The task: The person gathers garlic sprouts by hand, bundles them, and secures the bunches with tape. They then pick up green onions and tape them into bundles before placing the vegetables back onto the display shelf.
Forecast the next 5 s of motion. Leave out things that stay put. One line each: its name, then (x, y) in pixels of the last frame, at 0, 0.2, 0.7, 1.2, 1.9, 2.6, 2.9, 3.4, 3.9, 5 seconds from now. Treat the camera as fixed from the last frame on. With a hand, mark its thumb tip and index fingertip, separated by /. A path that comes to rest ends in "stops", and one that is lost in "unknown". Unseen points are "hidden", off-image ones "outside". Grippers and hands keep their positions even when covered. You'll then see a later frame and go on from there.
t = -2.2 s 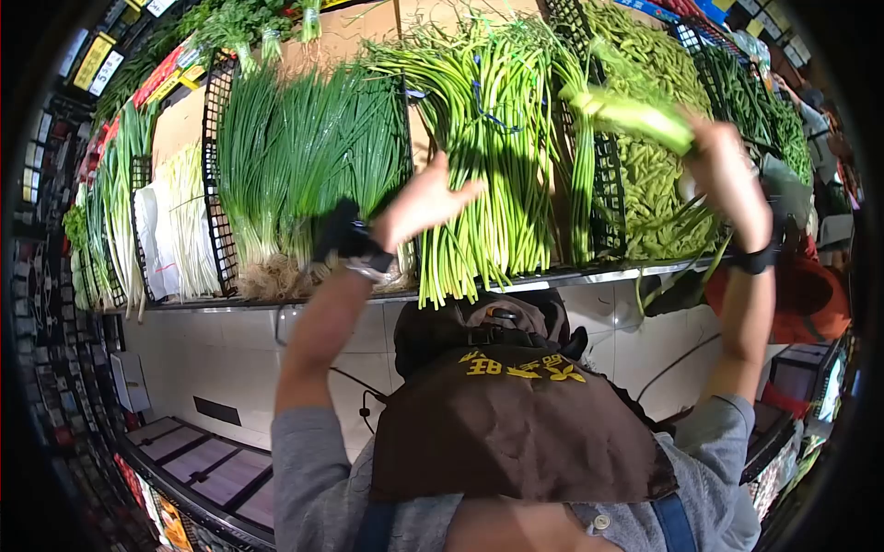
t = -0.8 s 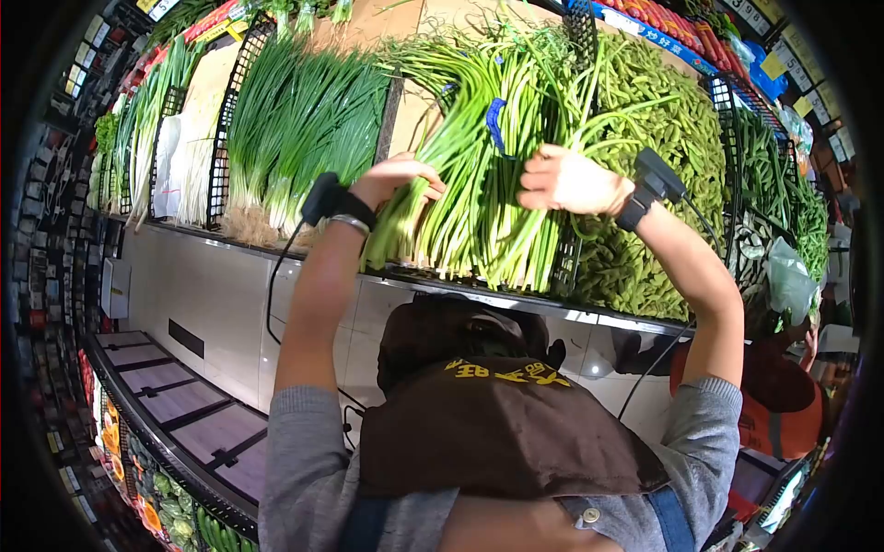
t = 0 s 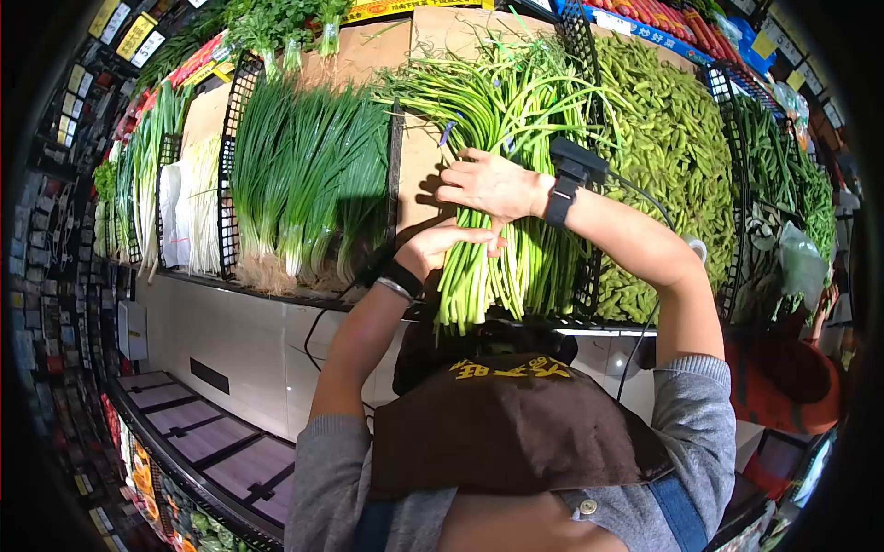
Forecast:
bunch of garlic sprouts: (477, 221) (441, 180) (471, 202) (477, 220) (341, 7) (400, 258) (169, 256) (410, 446) (548, 428) (485, 383)
blue printed band: hidden hidden hidden (437, 124) (410, 130) (520, 224) (550, 290) stops
left hand: (487, 233)/(495, 227) (433, 226)/(436, 212) (479, 218)/(489, 221) (481, 234)/(490, 228) unknown
right hand: (492, 238)/(446, 196) (536, 127)/(523, 90) (501, 265)/(487, 233) (533, 209)/(526, 212) (539, 213)/(558, 222) (520, 310)/(516, 294) (618, 292)/(608, 226) (377, 484)/(386, 420) (527, 451)/(539, 437) (473, 389)/(472, 384)

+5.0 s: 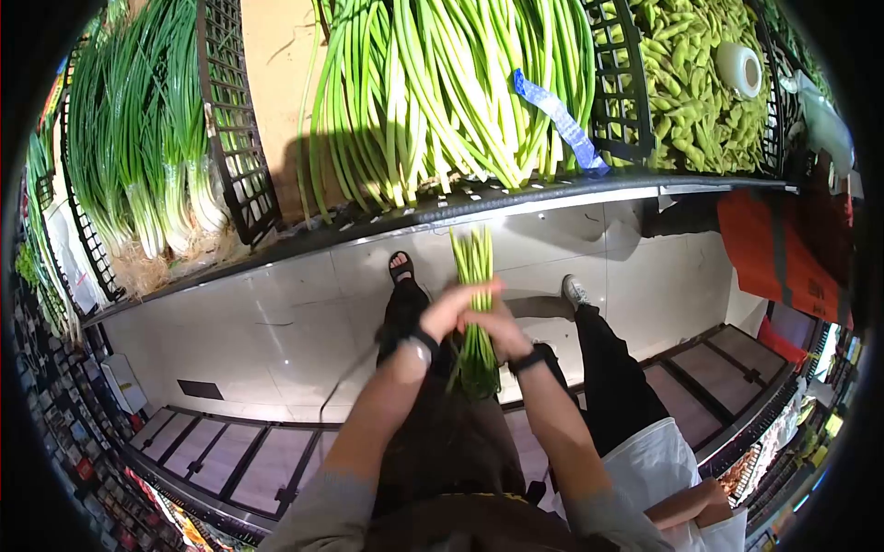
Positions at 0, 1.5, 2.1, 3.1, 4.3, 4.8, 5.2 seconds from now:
bunch of garlic sprouts: (477, 304) (416, 383) (440, 368) (480, 262) (412, 327) (451, 366) (448, 403)
single garlic sprout: hidden hidden hidden hidden (511, 335) (480, 387) (484, 391)
left hand: (496, 289)/(496, 284) (462, 381)/(456, 338) (487, 364)/(477, 325) (494, 231)/(478, 218) (449, 311)/(448, 295) (489, 363)/(492, 337) (489, 418)/(499, 389)
right hand: (463, 318)/(459, 310) (595, 283)/(605, 268) (630, 288)/(612, 289) (467, 290)/(469, 269) (610, 289)/(606, 263) (503, 356)/(515, 310) (495, 379)/(500, 340)

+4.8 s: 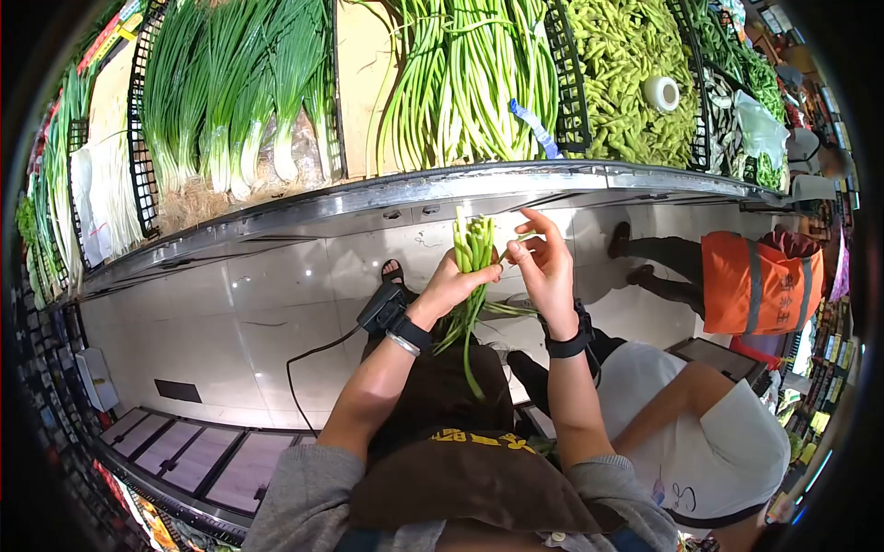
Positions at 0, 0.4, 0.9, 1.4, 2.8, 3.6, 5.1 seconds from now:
bunch of garlic sprouts: (471, 276) (476, 284) (480, 266) (517, 273) (483, 250) (503, 277) (519, 349)
left hand: (498, 271)/(499, 255) (505, 290)/(509, 273) (513, 268)/(516, 246) (541, 289)/(543, 264) (490, 241)/(494, 234) (536, 292)/(537, 270) (543, 341)/(550, 336)
right hand: (511, 243)/(517, 216) (510, 248)/(512, 221) (499, 248)/(516, 243) (564, 228)/(555, 193) (471, 266)/(471, 262) (554, 266)/(560, 257) (524, 336)/(539, 305)

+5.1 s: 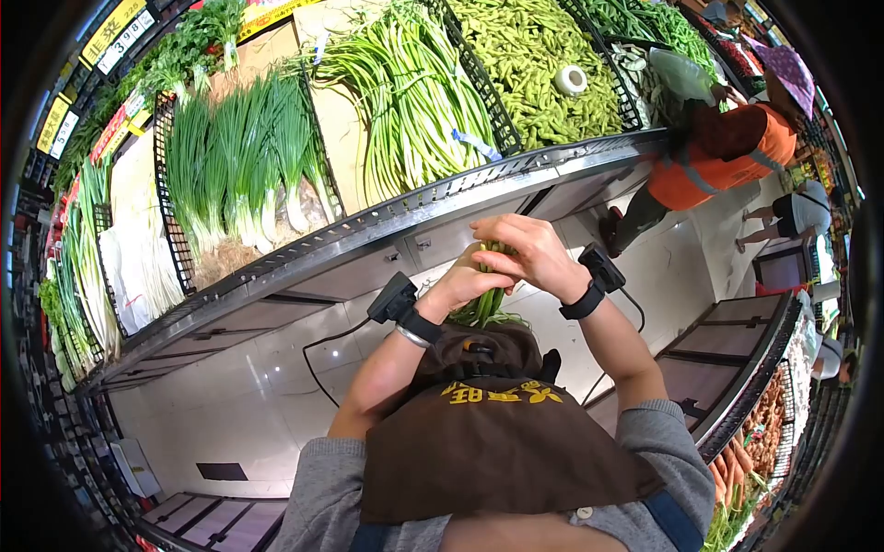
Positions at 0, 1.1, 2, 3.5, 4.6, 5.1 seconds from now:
bunch of garlic sprouts: (489, 283) (487, 291) (460, 265) (414, 222) (374, 282) (383, 235)
roll of clear tape: (570, 80) (570, 80) (570, 80) (570, 80) (567, 81) (526, 107)
left hand: (511, 279)/(516, 274) (486, 261)/(486, 261) (462, 234)/(464, 236) (436, 247)/(432, 216) (262, 270)/(279, 292) (401, 204)/(395, 211)
right hand: (481, 262)/(483, 236) (481, 310)/(482, 310) (453, 268)/(452, 266) (399, 218)/(395, 191) (586, 96)/(574, 76) (545, 100)/(538, 81)

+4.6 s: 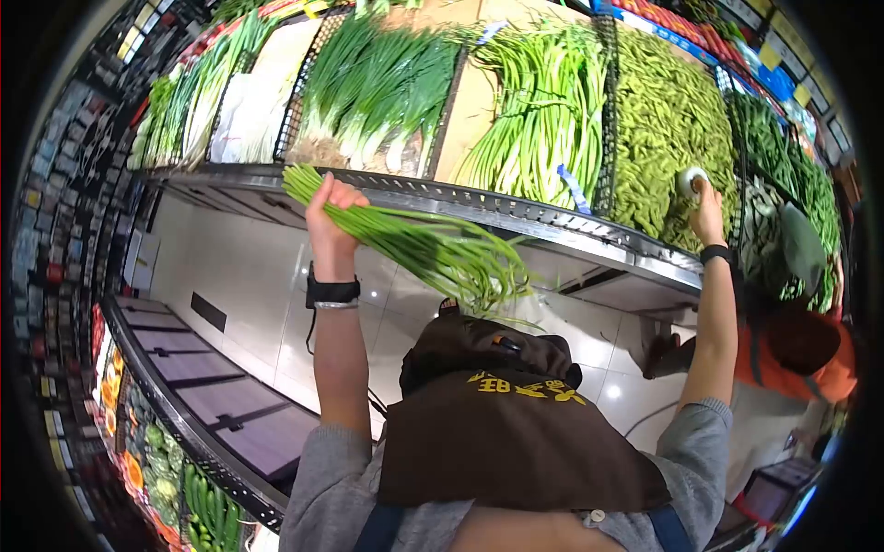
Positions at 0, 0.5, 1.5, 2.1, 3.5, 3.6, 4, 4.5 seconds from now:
bunch of garlic sprouts: (401, 237) (426, 204) (472, 240) (441, 278) (481, 285) (476, 311) (479, 245) (413, 293)
roll of clear tape: (691, 182) (625, 178) (544, 289) (517, 292) hidden hidden hidden hidden
left hand: (324, 173)/(326, 196) (454, 189)/(449, 193) (510, 240)/(506, 223) (494, 264)/(499, 247) (494, 316)/(503, 292) (482, 348)/(509, 325) (509, 273)/(502, 236) (452, 311)/(471, 262)
right hand: (699, 206)/(697, 180) (642, 178)/(645, 157) (544, 255)/(543, 259) (510, 251)/(520, 268) (503, 307)/(512, 264) (501, 330)/(491, 271) (486, 237)/(510, 216) (463, 274)/(469, 237)

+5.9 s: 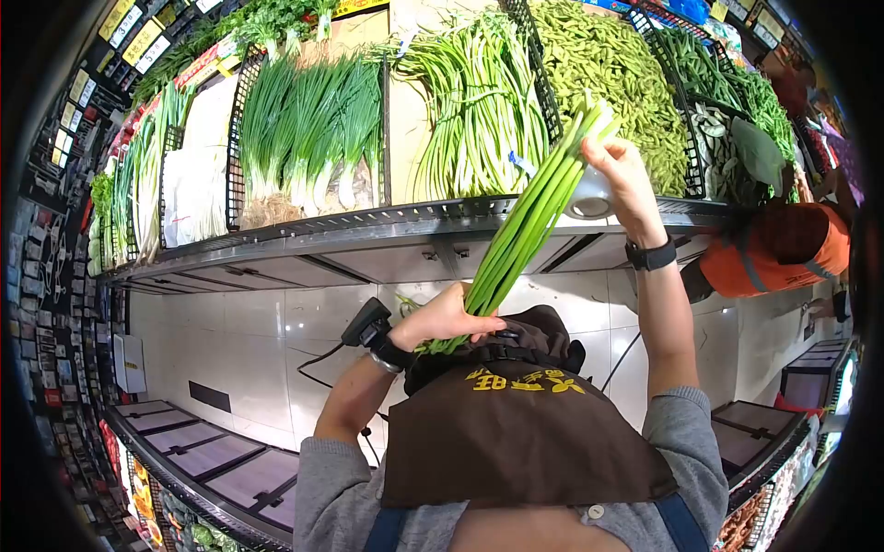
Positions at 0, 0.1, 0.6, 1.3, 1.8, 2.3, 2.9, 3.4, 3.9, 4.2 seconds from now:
bunch of garlic sprouts: (522, 228) (512, 233) (483, 245) (488, 242) (507, 216) (506, 222) (506, 248) (494, 233) (546, 227) (533, 206)
roll of clear tape: (590, 197) (584, 196) (487, 299) (492, 308) hidden hidden (525, 295) (519, 304) (532, 294) hidden
left hand: (501, 325)/(491, 318) (503, 310)/(490, 302) (478, 274)/(458, 265) (452, 260)/(461, 280) (473, 298)/(471, 290) (473, 259)/(466, 244) (484, 288)/(465, 225) (479, 277)/(475, 267) (494, 292)/(501, 296) (522, 280)/(512, 274)
right hand: (579, 147)/(567, 149) (566, 159)/(560, 162) (479, 276)/(467, 269) (474, 290)/(464, 281) (501, 277)/(497, 253) (496, 234)/(498, 238) (502, 256)/(510, 278) (501, 273)/(489, 267) (513, 285)/(499, 280) (519, 249)/(513, 239)

